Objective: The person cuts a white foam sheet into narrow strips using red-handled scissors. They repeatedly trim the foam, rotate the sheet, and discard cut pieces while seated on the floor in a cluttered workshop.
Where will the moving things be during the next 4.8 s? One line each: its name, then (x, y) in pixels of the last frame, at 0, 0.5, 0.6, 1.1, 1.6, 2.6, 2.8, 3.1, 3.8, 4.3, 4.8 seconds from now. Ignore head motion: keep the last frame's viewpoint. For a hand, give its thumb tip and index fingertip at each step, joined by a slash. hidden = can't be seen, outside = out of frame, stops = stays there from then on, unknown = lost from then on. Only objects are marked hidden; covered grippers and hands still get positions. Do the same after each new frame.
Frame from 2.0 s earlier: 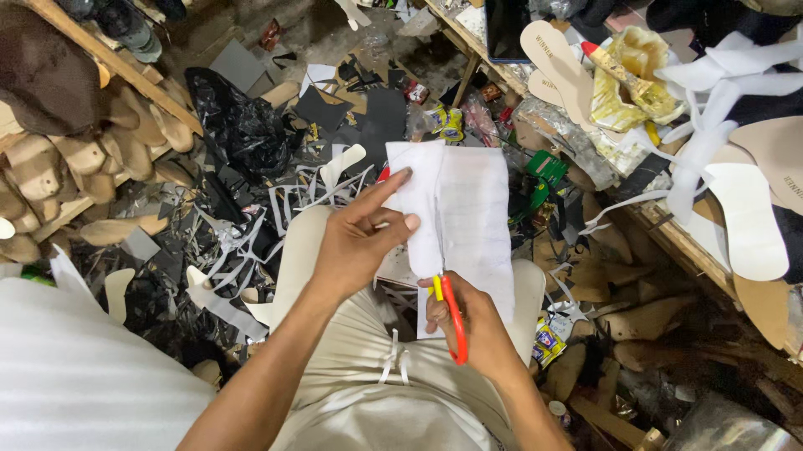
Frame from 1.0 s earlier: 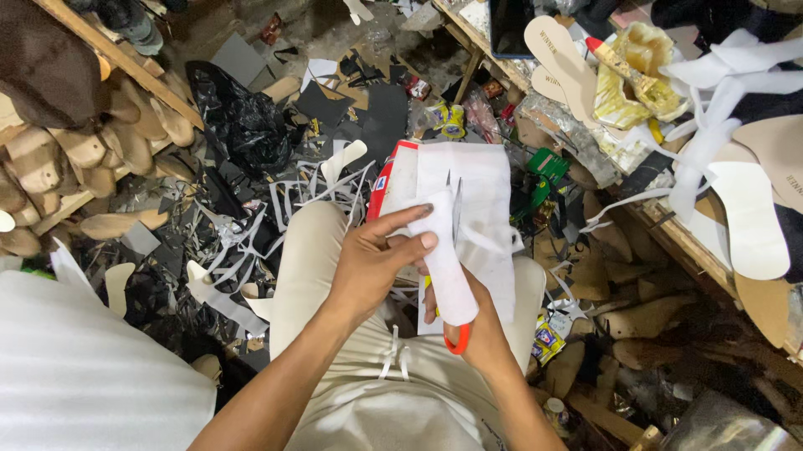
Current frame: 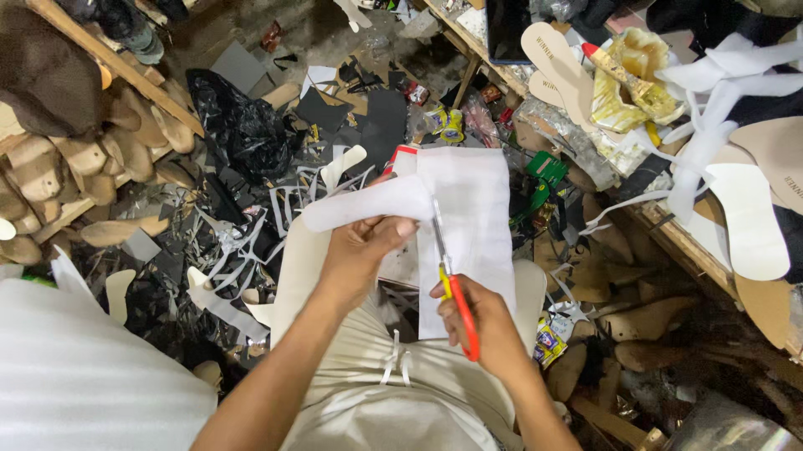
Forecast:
red and yellow handled scissors: (448, 281) (447, 273) (447, 272) (460, 268) (666, 161) (462, 239) (477, 226) (475, 274) (451, 286) (447, 289) (455, 312)
white foam strip: (370, 204) (380, 220) (379, 219) (380, 170) (618, 112) hidden hidden hidden hidden hidden hidden
white foam strip: hidden hidden hidden hidden (452, 264) (434, 259) (422, 249) (356, 167) (412, 167) (417, 199) (422, 232)
left hand: (407, 224)/(392, 179) (423, 236)/(416, 195) (422, 240)/(418, 196) (397, 215)/(389, 181) (454, 270)/(449, 226) (386, 221)/(375, 174) (414, 235)/(411, 207) (366, 205)/(354, 179) (413, 232)/(409, 170) (418, 230)/(409, 182) (419, 227)/(408, 190)
right hand: (443, 306)/(434, 298) (431, 291)/(428, 281) (435, 290)/(427, 284) (448, 286)/(442, 282) (612, 181)/(630, 169) (453, 270)/(464, 252) (485, 257)/(478, 230) (457, 306)/(456, 279) (448, 316)/(431, 302) (440, 310)/(427, 301) (438, 313)/(435, 312)

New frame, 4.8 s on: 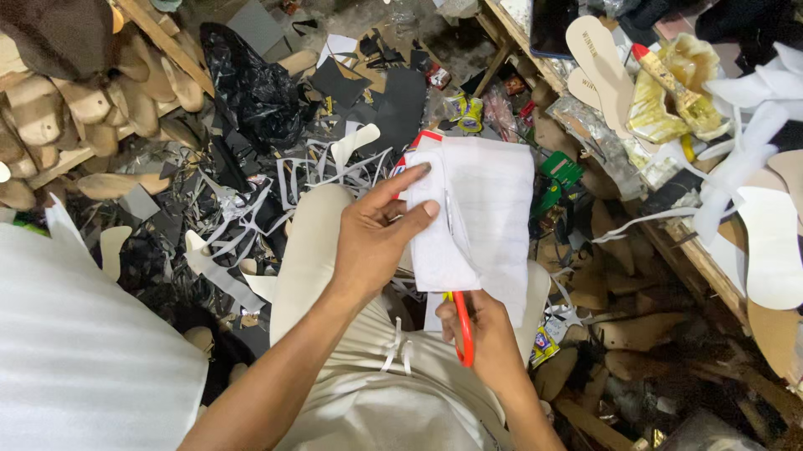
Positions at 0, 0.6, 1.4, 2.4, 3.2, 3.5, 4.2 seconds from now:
red and yellow handled scissors: (460, 307) (466, 278) (454, 275) (461, 281) (463, 296) (469, 301) (468, 276)
white foam strip: (438, 223) (443, 260) (387, 217) (425, 164) (439, 225) (449, 240) (412, 250)
left hand: (438, 219)/(430, 178) (449, 255)/(451, 215) (437, 226)/(418, 184) (442, 218)/(422, 173) (440, 231)/(431, 171) (443, 232)/(437, 179) (420, 243)/(435, 208)
right hand: (443, 307)/(439, 305) (460, 311)/(453, 285) (438, 293)/(429, 286) (447, 306)/(442, 291) (443, 302)/(447, 304) (444, 297)/(443, 286) (462, 297)/(447, 288)

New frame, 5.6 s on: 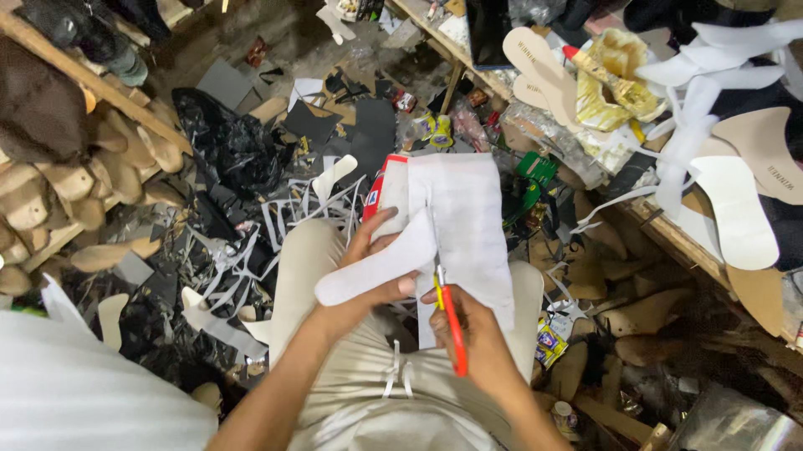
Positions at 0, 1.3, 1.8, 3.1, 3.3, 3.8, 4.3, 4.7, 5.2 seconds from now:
red and yellow handled scissors: (444, 291) (459, 265) (703, 148) (576, 221) (476, 283) (435, 322) (425, 303) (426, 306) (418, 284)
large white foam sheet: (464, 241) (464, 241) (463, 251) (411, 198) (412, 216) (404, 196) (409, 212) (423, 239) (418, 245)
white foam strip: (379, 266) (432, 233) hidden hidden hidden hidden hidden hidden hidden
left hand: (407, 272)/(392, 210) (416, 266)/(412, 233) (436, 284)/(409, 228) (346, 218)/(316, 203) (368, 259)/(332, 213) (375, 235)/(360, 203) (377, 255)/(367, 224) (371, 262)/(357, 215) (378, 273)/(364, 225)
right hand: (430, 316)/(426, 305) (433, 288)/(437, 277) (751, 104)/(692, 120) (544, 246)/(556, 227) (465, 312)/(466, 285) (443, 341)/(416, 341) (429, 317)/(407, 324) (435, 312)/(409, 332) (421, 290)/(414, 322)

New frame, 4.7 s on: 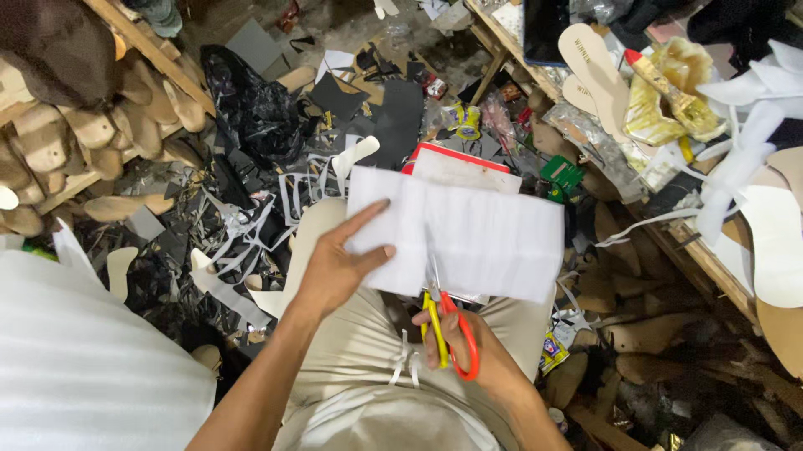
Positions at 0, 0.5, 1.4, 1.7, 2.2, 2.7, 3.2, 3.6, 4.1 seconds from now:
red and yellow handled scissors: (439, 301) (435, 278) (455, 317) (456, 307) (454, 312) (452, 308) (461, 297) (468, 290) (479, 292)
large white foam sheet: (454, 236) (449, 241) (502, 242) stops
white foam strip: hidden hidden (426, 203) (431, 203) (432, 227) (423, 249) (432, 275) (413, 277) (400, 238)
left hand: (390, 250)/(381, 200) (396, 261)/(387, 211) (440, 239)/(428, 181) (442, 247)/(431, 184) (441, 252)/(432, 194) (431, 253)/(430, 206) (438, 260)/(438, 217) (425, 262)/(436, 236) (399, 218)/(403, 175)
right hand: (449, 309)/(418, 324) (438, 285)/(425, 315) (439, 341)/(433, 311) (441, 328)/(434, 303) (440, 334)/(432, 312) (452, 320)/(430, 325) (450, 308)/(445, 323) (472, 313)/(442, 310) (469, 320)/(461, 312)

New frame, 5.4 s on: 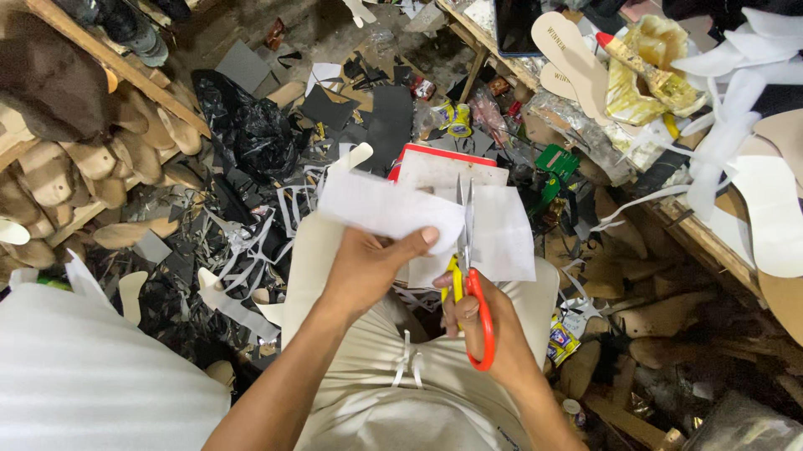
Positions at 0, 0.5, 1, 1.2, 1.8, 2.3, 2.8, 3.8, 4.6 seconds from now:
red and yellow handled scissors: (467, 273) (459, 297) (453, 302) (459, 303) (463, 293) (457, 280) (468, 290) (451, 287) (601, 257)
white foam strip: (389, 210) (425, 185) (428, 215) (432, 216) (437, 260) (420, 274) (377, 266) (367, 183) (554, 234)
left hand: (430, 233)/(428, 207) (417, 227)/(412, 180) (423, 234)/(406, 179) (426, 238)/(408, 186) (430, 252)/(413, 199) (418, 264)/(414, 212) (380, 238)/(396, 201) (404, 218)/(402, 196) (475, 257)/(473, 219)
right hand: (464, 299)/(437, 287) (460, 338)/(444, 308) (442, 322)/(431, 304) (452, 330)/(437, 301) (441, 313)/(439, 303) (445, 300)/(438, 302) (464, 325)/(452, 306) (447, 323)/(436, 305) (542, 256)/(556, 265)

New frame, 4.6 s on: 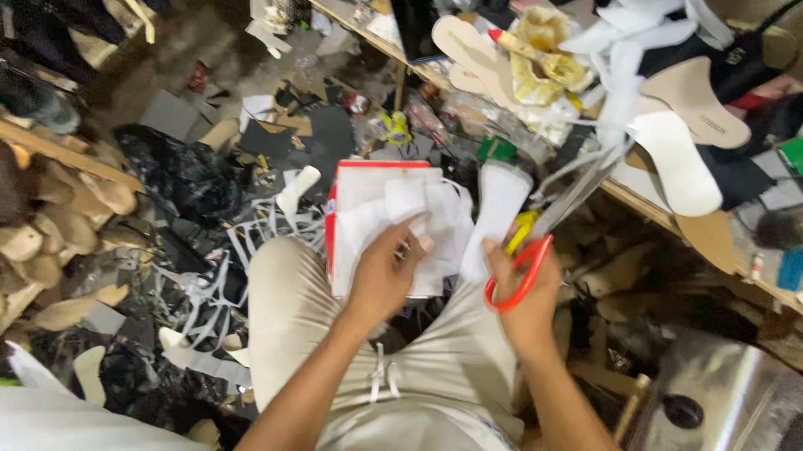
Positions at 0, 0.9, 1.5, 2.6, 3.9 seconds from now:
red and yellow handled scissors: (540, 232) (430, 308) (420, 311) (429, 325) (433, 296)
white foam strip: (376, 225) (319, 182) (349, 210) (378, 248) (334, 254)
left hand: (430, 257)/(421, 221) (359, 213)/(314, 161) (374, 256)/(328, 176) (367, 245)/(342, 202) (367, 258)/(335, 204)
right hand: (488, 243)/(503, 248) (417, 342)/(412, 310) (412, 340)/(396, 314) (415, 332)/(401, 324) (437, 331)/(418, 315)

